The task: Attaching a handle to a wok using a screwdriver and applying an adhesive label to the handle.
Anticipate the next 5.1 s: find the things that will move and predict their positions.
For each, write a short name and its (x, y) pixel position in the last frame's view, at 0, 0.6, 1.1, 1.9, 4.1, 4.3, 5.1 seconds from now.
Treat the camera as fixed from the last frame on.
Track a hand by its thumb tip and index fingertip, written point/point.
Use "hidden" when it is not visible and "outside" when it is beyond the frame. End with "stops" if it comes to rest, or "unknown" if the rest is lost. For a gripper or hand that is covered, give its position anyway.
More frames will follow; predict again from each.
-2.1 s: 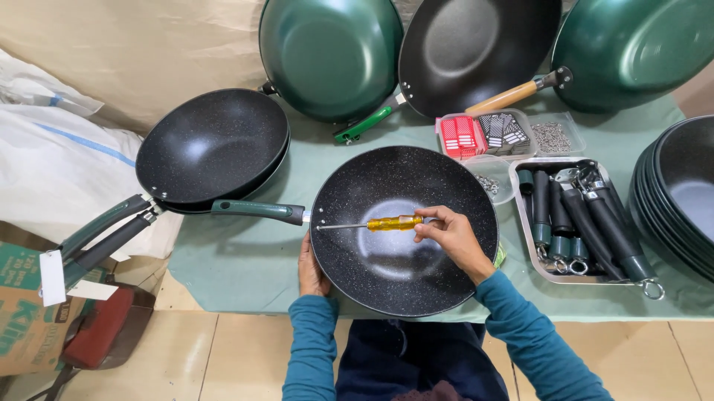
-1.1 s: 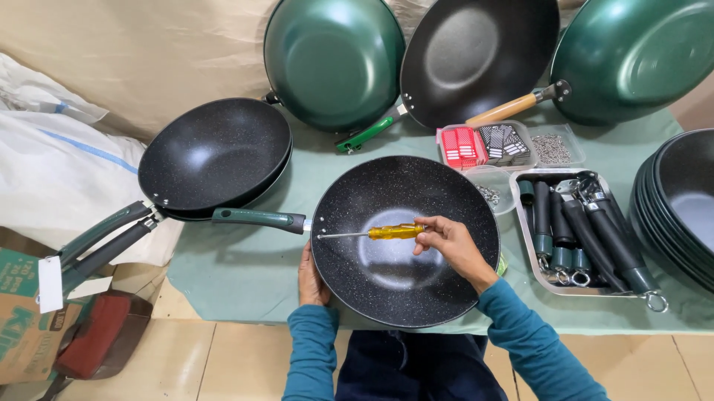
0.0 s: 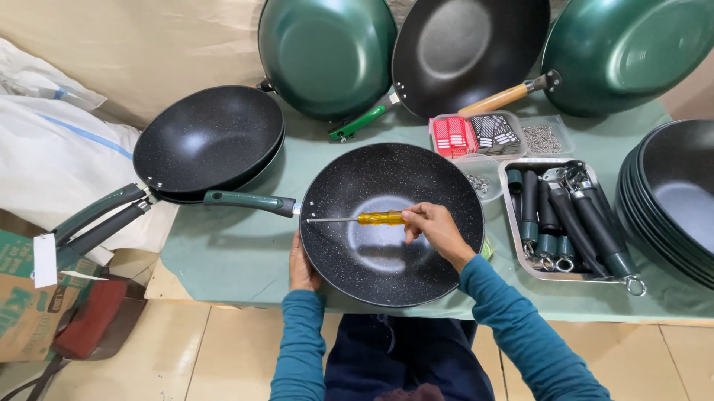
speckled black wok with dark green handle: (390, 224) (395, 225) (395, 225) (395, 225) (395, 253) (397, 251) (399, 241)
yellow-handled screwdriver: (371, 218) (376, 221) (418, 218) (521, 294) hidden hidden (504, 251)
left hand: (305, 233)/(306, 223) (317, 238)/(316, 229) (413, 229)/(401, 213) (523, 314)/(507, 281) unknown
right hand: (402, 215)/(403, 213) (405, 215)/(405, 214) (442, 232)/(446, 223) (525, 334)/(540, 331) (411, 163)/(410, 158) (425, 164)/(427, 157) (485, 205)/(482, 201)

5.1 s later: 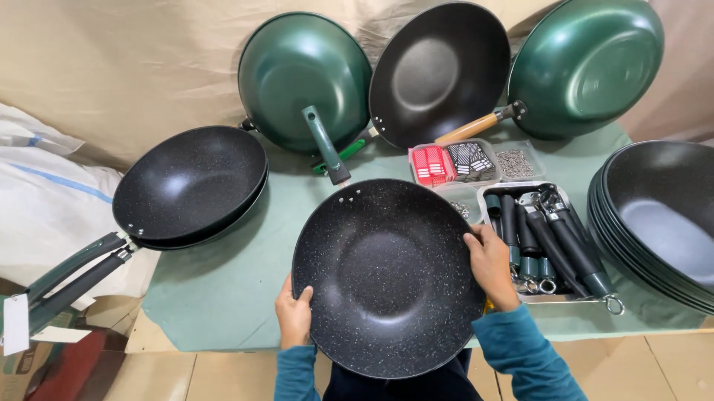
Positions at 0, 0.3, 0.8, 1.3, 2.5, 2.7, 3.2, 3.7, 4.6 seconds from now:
speckled black wok with dark green handle: (387, 277) (382, 281) (378, 290) (375, 256) (356, 241) (355, 238) (338, 241) stops
left hand: (308, 289)/(301, 267) (307, 269)/(301, 247) (310, 245)/(312, 224) (325, 294)/(311, 282) (292, 267)/(298, 265) (306, 278)/(299, 280) (423, 334)/(427, 324) (477, 228)/(484, 223) (450, 178)/(447, 170)
right hand: (468, 236)/(465, 231) (466, 261)/(468, 249) (462, 299)/(464, 300) (426, 304)/(429, 289) (414, 287)/(417, 264) (403, 290)/(411, 266) (418, 308)/(421, 283) (502, 224)/(490, 215) (454, 166)/(461, 148)

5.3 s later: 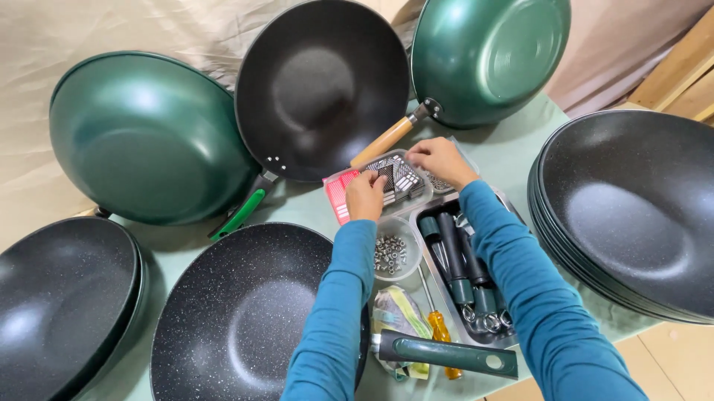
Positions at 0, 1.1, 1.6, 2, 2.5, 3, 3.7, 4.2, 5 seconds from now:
black and white striped label: (385, 182) (401, 215) (428, 358) outside outside outside outside outside outside
left hand: (386, 178)/(380, 177) (394, 191)/(395, 192) (424, 343)/(423, 324) outside outside outside outside outside outside
right hand: (410, 158)/(407, 156) (450, 166)/(447, 164) (474, 359)/(466, 349) outside outside outside outside outside outside

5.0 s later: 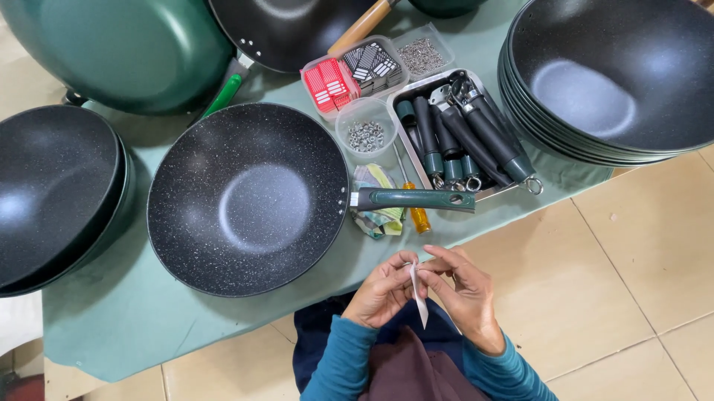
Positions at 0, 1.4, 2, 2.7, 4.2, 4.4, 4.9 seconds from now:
black and white striped label: (419, 294) (427, 288) (424, 312) (423, 259) (440, 240) (442, 236) (444, 230)
left hand: (412, 270)/(416, 264) (424, 278)/(427, 277) (426, 281)/(426, 289) (430, 251)/(430, 248) (435, 230)/(437, 231) stops
right hand: (422, 274)/(428, 247) (433, 279)/(437, 239) (437, 284)/(433, 248) (436, 253)/(434, 243) (456, 229)/(465, 218) (457, 224)/(462, 209) (452, 221)/(453, 219)

